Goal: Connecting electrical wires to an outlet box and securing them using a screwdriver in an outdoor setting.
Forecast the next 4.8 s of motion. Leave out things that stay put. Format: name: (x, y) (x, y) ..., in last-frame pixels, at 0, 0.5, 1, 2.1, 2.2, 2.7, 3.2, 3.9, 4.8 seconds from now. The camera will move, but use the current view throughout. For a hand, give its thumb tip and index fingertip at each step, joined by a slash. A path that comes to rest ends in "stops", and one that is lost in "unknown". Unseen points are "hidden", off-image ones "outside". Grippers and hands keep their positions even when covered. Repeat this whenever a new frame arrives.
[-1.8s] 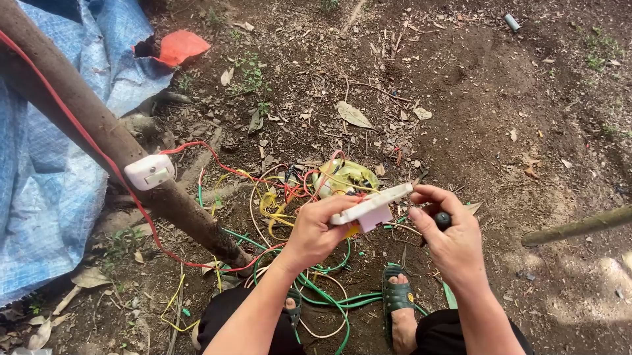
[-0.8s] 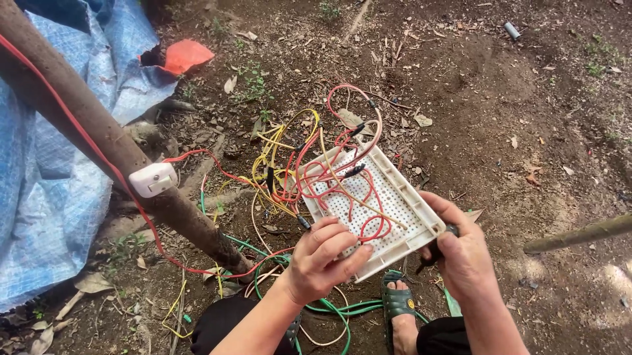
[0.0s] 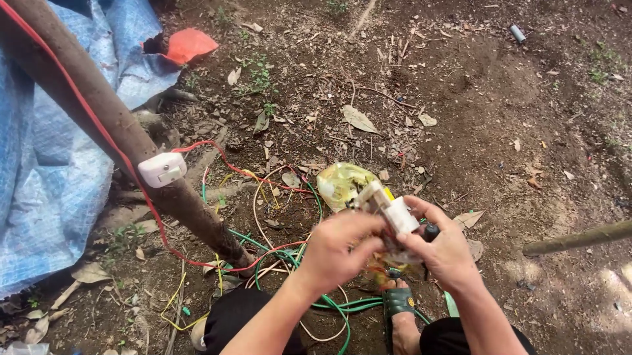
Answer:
white electrical board with yellow outlet and wires: (380, 212) (400, 257) (388, 233) (365, 201) (366, 199) (380, 201) (397, 214) (390, 223) (386, 219)
dark-handled screwdriver: (429, 234) (452, 246) (473, 232) (412, 238) (410, 234) (412, 227) (437, 231) (425, 239) (430, 239)
small white fuse holder: (400, 216) (401, 233) hidden (359, 175) (360, 173) (373, 188) (390, 202) (383, 211) (379, 210)
left hand: (381, 240)/(385, 226) (383, 251)/(387, 226) (373, 218)/(376, 199) (341, 195)/(344, 176) (341, 196)/(342, 174) (360, 211)/(359, 190) (377, 239)/(383, 219) (375, 250)/(377, 230) (363, 239)/(369, 225)
right hand: (398, 237)/(403, 201) (433, 265)/(408, 229) (442, 217)/(447, 199) (391, 227)/(408, 238) (394, 223)/(411, 236) (392, 232)/(386, 212) (411, 213)/(408, 222) (398, 233)/(394, 220) (403, 225)/(400, 210)

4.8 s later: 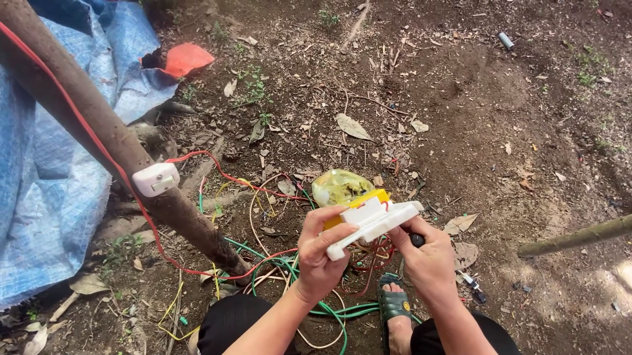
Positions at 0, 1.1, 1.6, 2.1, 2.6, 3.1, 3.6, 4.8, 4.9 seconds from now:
white electrical board with yellow outlet and wires: (371, 222) (372, 218) (357, 225) (360, 231) (343, 220) (357, 219) (370, 245) (349, 230) (349, 229)
dark-handled screwdriver: (416, 240) (402, 250) (395, 267) (399, 271) (405, 261) (389, 276) (419, 280) (424, 235) (415, 234)
small white fuse holder: (364, 213) (365, 207) (370, 221) (372, 226) (363, 219) (376, 213) (378, 237) (350, 209) (349, 207)
left hand: (349, 241)/(353, 227) (350, 233)/(351, 216) (351, 255)/(351, 258) (361, 269)/(359, 265) (353, 263)/(356, 266) (378, 253)/(379, 249) (346, 232)/(337, 193) (326, 202)/(332, 208) (325, 202)/(330, 204)
right hand: (388, 227)/(386, 213) (372, 236)/(393, 213) (370, 257)/(367, 233) (373, 257)/(370, 239) (376, 258)/(369, 236) (383, 244)/(377, 230) (414, 267)/(391, 252) (468, 239)/(439, 219) (462, 247)/(431, 223)

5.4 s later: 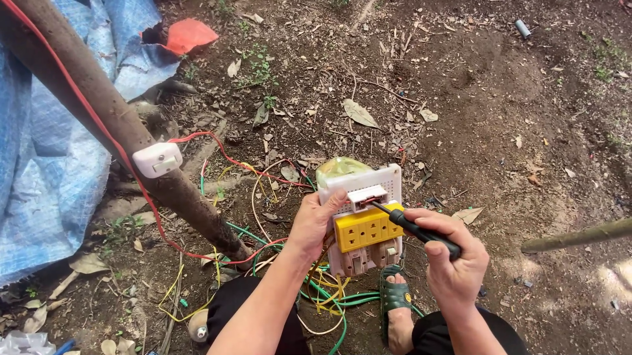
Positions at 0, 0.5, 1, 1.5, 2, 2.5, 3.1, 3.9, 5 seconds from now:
white electrical board with yellow outlet and wires: (364, 221) (355, 212) (351, 207) (343, 213) (355, 221) stops
dark-handled screwdriver: (413, 228) (401, 222) (396, 226) (380, 222) (399, 223) (390, 222) (389, 223) (387, 226) (391, 218)
small white fuse holder: (367, 198) (361, 194) (361, 198) (353, 199) (355, 199) (354, 198) (353, 198) (357, 202) (355, 197)
left hand: (344, 192)/(351, 193) (340, 192)/(340, 203) (346, 199)/(352, 198) (337, 196)/(334, 208) (336, 190)/(339, 193) (334, 190)/(338, 197) (336, 192)/(339, 193) (336, 196)/(338, 193) (335, 195)/(334, 190)
right hand: (432, 245)/(418, 225) (401, 230)/(402, 219) (397, 237)/(390, 242) (387, 240)/(385, 216) (402, 230)/(418, 213) (393, 234)/(400, 219) (393, 239)/(417, 226) (396, 252)/(400, 241) (409, 236)/(413, 217)

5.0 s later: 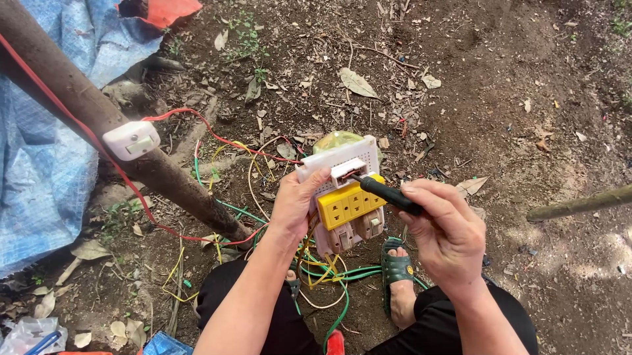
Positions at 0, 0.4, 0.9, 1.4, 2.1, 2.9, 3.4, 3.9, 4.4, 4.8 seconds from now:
white electrical board with yellow outlet and wires: (347, 197) (344, 195) (347, 198) (344, 196) (346, 197) (336, 179) (337, 180) (336, 178) stops
dark-handled screwdriver: (385, 193) (390, 197) (387, 197) (380, 196) (383, 195) (376, 193) (382, 201) (377, 206) (377, 205) (382, 205)
right hand: (404, 212)/(408, 191) (393, 204)/(398, 190) (390, 213)/(407, 199) (389, 216)/(403, 208) (400, 213)/(403, 192) (386, 202)/(380, 187) (381, 209)/(385, 196) (371, 214)/(378, 196) (370, 211)/(373, 192) (378, 212)/(376, 192)

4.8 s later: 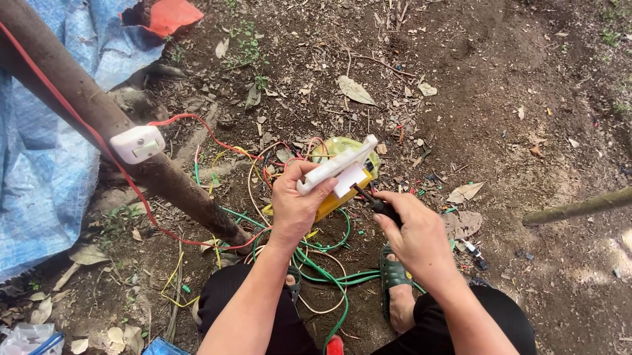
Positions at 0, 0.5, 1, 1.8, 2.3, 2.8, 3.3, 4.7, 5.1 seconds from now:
white electrical board with yellow outlet and wires: (336, 177) (359, 189) (353, 191) (340, 179) (339, 191) (339, 207) (349, 225) (340, 183) (345, 186)
dark-handled screwdriver: (381, 207) (409, 197) (403, 210) (392, 213) (388, 213) (384, 207) (393, 203) (383, 235) (393, 236)
small white fuse holder: (349, 180) (368, 203) (364, 216) (355, 205) (351, 207) (349, 202) (352, 205) (353, 226) (362, 226)
left hand: (335, 179)/(323, 169) (359, 200)/(349, 189) (346, 203)/(337, 189) (334, 179)/(326, 172) (336, 181)/(328, 175) (336, 178)/(330, 172) (347, 186)/(341, 179) (330, 192)/(326, 178) (334, 200)/(329, 183)
right hand: (377, 215)/(375, 195) (385, 196)/(378, 195) (374, 215)/(375, 219) (366, 215)/(362, 208) (365, 215)/(360, 215) (369, 210)/(375, 196) (373, 203)/(369, 192) (360, 245)/(360, 225) (366, 240)/(376, 217)

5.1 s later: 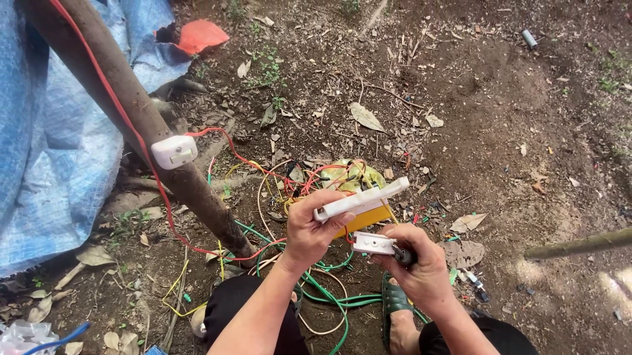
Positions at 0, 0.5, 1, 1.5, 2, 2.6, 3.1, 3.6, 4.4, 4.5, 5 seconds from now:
white electrical board with yellow outlet and wires: (362, 204) (365, 212) (363, 216) (361, 214) (356, 216) (360, 232) (359, 237) (361, 234) (369, 251) (371, 255) (368, 260)
dark-handled screwdriver: (403, 255) (402, 264) (399, 275) (397, 275) (432, 260) (404, 257) (417, 240) (424, 233) (429, 227) (427, 226) (425, 233)
small white fuse holder: (373, 244) (373, 253) (371, 256) (370, 255) (365, 246) (367, 239) (380, 231) (386, 233) (393, 227) (394, 227) (397, 234)
left hand: (351, 216)/(347, 199) (350, 225)/(345, 207) (348, 228)/(343, 211) (346, 226)/(340, 208) (337, 206)/(337, 199) (345, 202)/(345, 199) (348, 204)/(347, 200) (354, 208)/(351, 181) (354, 216)/(371, 207) (356, 220)/(372, 214) (362, 228)/(377, 225)
right hand: (376, 257)/(387, 236) (382, 259)/(389, 255) (385, 261)/(389, 259) (374, 266)/(397, 248) (401, 251)/(403, 226) (384, 254)/(384, 224) (391, 243)/(390, 224) (402, 235)/(395, 227) (408, 225)/(398, 221) (409, 223)/(399, 222) (412, 224)/(405, 229)

